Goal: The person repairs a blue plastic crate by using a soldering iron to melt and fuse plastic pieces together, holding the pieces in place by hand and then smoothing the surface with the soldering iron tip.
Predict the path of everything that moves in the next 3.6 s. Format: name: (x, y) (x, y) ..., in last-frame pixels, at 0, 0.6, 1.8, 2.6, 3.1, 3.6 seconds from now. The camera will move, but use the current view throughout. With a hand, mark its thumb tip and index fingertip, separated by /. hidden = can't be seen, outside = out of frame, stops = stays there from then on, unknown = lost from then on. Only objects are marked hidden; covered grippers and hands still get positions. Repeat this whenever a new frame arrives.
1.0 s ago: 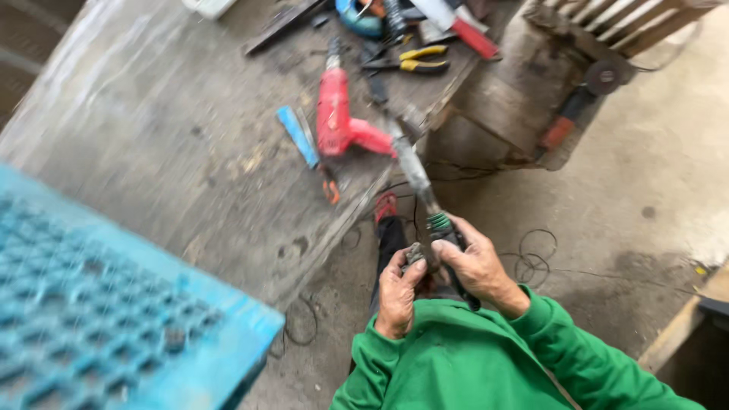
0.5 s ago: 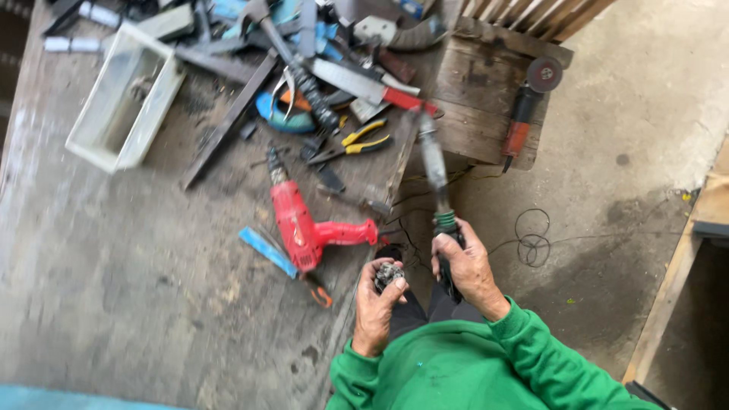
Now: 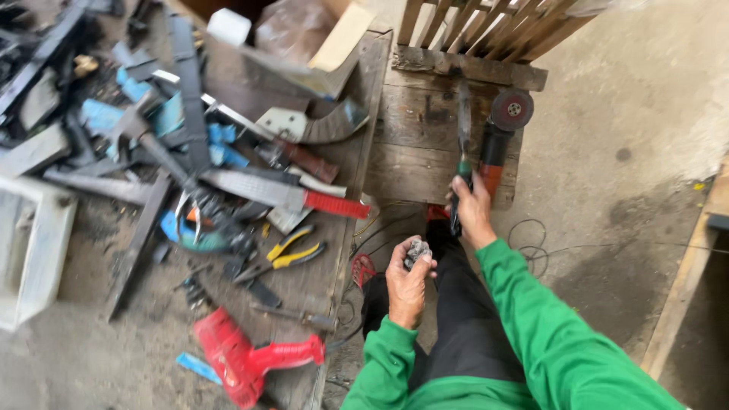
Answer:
soldering iron with green and black handle: (464, 157) (451, 111) hidden hidden (432, 97) (432, 97)
small crumpled gray wad: (417, 253) (435, 116) outside hidden hidden hidden
red heat gun: (230, 353) (230, 353) (230, 353) (257, 310) (235, 372) (371, 168)
left hand: (426, 252)/(419, 236) (444, 116)/(436, 112) outside (180, 351)/(159, 344) (149, 398)/(100, 401) (342, 200)/(306, 165)
right hand: (455, 179)/(455, 171) (443, 109)/(445, 104) outside (194, 359)/(174, 328) (227, 405)/(184, 375) (354, 204)/(362, 166)

